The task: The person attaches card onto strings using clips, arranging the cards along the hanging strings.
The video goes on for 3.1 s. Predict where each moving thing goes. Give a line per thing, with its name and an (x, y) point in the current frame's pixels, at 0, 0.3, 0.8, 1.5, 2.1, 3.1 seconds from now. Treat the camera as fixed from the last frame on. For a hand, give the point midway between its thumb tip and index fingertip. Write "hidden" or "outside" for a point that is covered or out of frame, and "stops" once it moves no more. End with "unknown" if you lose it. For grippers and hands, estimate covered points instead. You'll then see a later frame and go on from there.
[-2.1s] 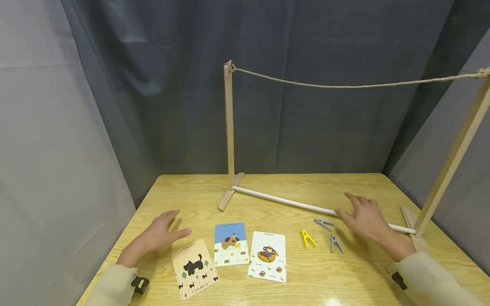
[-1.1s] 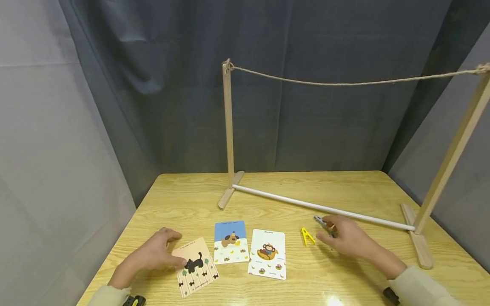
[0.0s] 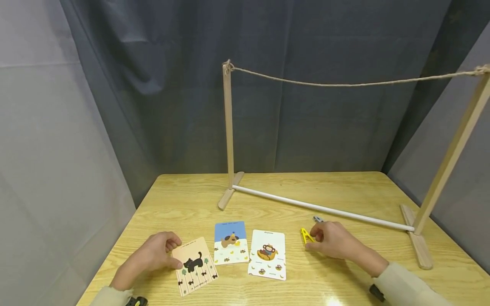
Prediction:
beige black cat card: (194, 267) (194, 267) (194, 266) (194, 266) (192, 253) (205, 207)
yellow clothespin: (307, 235) (307, 235) (306, 235) (305, 235) (304, 229) (300, 187)
left hand: (190, 252) (190, 252) (190, 253) (190, 253) (190, 239) (205, 193)
right hand: (313, 240) (313, 241) (314, 240) (314, 238) (313, 232) (309, 187)

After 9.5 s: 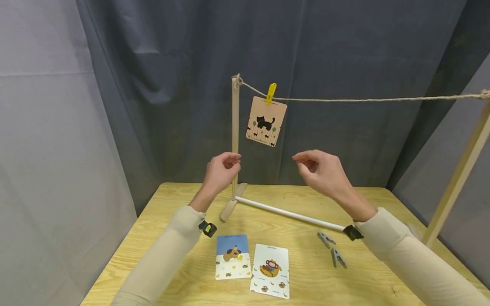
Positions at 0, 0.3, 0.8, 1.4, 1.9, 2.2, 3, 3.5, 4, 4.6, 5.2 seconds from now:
left hand: (248, 161) (245, 177) (237, 200) (237, 225) (235, 230) (234, 233) (234, 240) (233, 241) (233, 241) (234, 241) (232, 236)
right hand: (303, 162) (315, 190) (341, 224) (348, 246) (347, 255) (344, 256) stops

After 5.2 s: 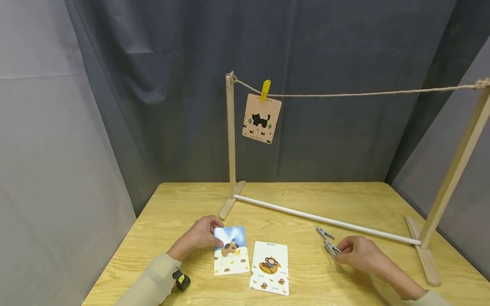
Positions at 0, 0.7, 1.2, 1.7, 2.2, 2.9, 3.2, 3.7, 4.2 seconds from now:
blue and white dog card: (231, 250) (233, 237) (234, 228) (237, 216) (243, 203) (261, 188) (270, 183) (281, 170) (292, 155)
gray clothespin: (332, 248) (332, 241) (332, 232) (331, 221) (329, 203) (322, 165) (318, 150) (317, 124) (316, 101)
left hand: (231, 234) (232, 221) (233, 214) (237, 200) (244, 191) (262, 177) (270, 172) (280, 158) (289, 144)
right hand: (340, 252) (339, 244) (340, 234) (339, 224) (336, 207) (332, 168) (329, 153) (329, 126) (330, 101)

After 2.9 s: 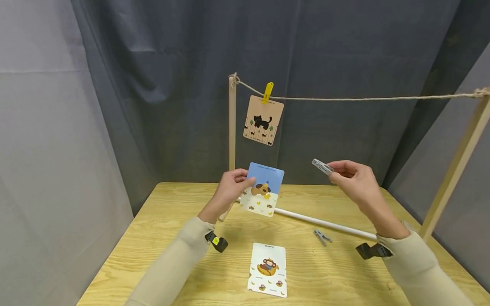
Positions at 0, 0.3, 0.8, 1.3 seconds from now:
blue and white dog card: (262, 190) (271, 184) (282, 172) (293, 157)
gray clothespin: (322, 167) (319, 153) (319, 127) (319, 104)
left hand: (262, 178) (270, 173) (281, 160) (290, 146)
right hand: (333, 171) (330, 156) (331, 129) (333, 105)

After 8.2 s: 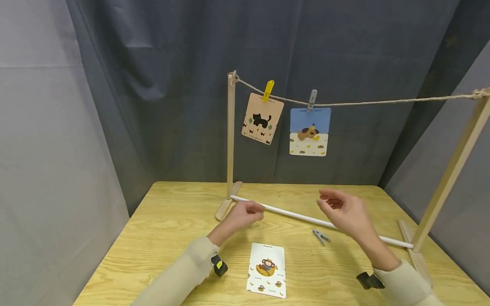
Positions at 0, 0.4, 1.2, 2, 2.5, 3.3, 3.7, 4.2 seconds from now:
left hand: (271, 211) (266, 222) (266, 234) (265, 243) (266, 247) stops
right hand: (323, 195) (321, 208) (321, 224) (324, 230) (327, 233) (329, 237) stops

